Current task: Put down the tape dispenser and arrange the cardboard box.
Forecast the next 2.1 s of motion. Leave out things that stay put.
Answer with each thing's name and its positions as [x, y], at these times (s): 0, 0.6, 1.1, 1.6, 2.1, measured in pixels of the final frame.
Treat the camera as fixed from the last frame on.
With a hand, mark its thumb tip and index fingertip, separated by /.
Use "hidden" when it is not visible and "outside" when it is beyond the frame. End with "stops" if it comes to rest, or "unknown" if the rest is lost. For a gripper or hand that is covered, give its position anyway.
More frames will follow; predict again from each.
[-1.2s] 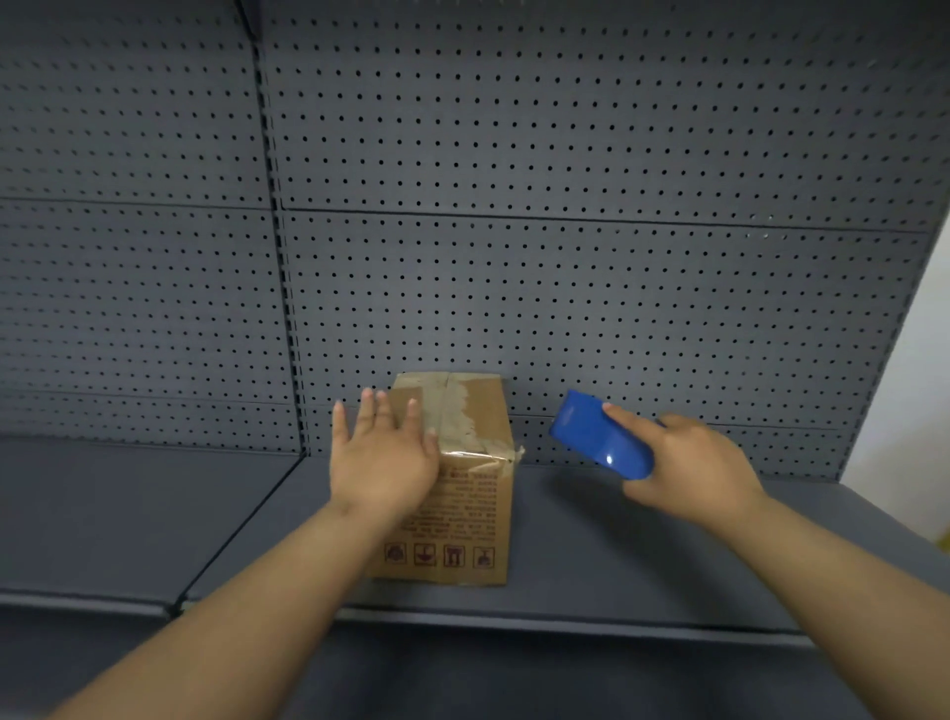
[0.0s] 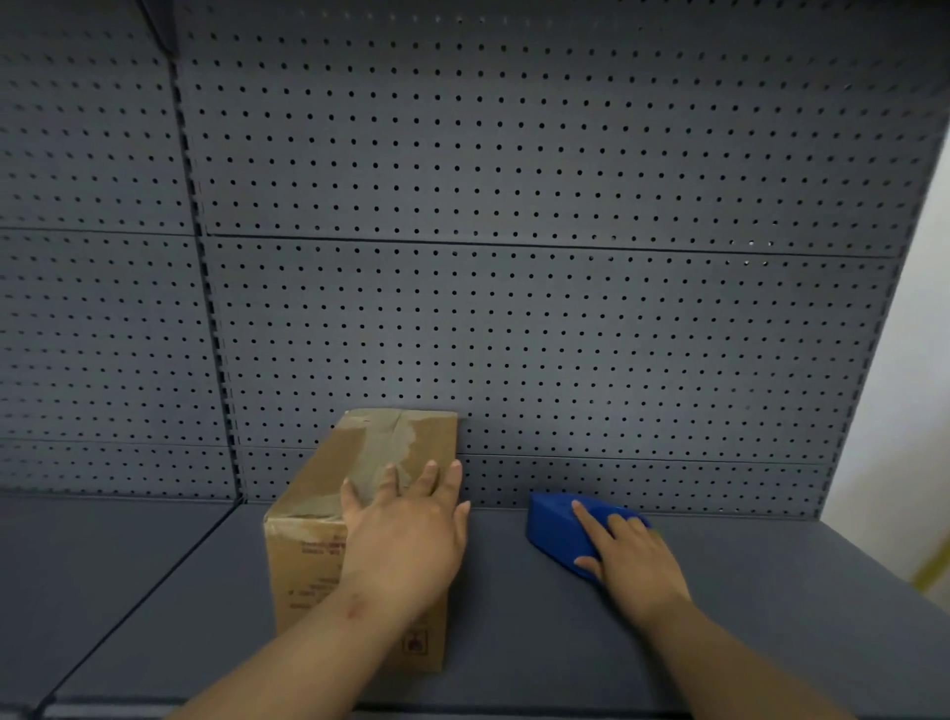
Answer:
brown cardboard box: [364, 527] [384, 552] [345, 533] [346, 523] [346, 516]
left hand: [463, 494]/[457, 450] [353, 534]/[404, 520] [271, 482]/[283, 438] [257, 452]/[278, 457] [254, 443]/[285, 444]
right hand: [576, 547]/[577, 490] [506, 410]/[501, 392] [447, 446]/[436, 434] [443, 451]/[449, 455] [435, 455]/[456, 441]

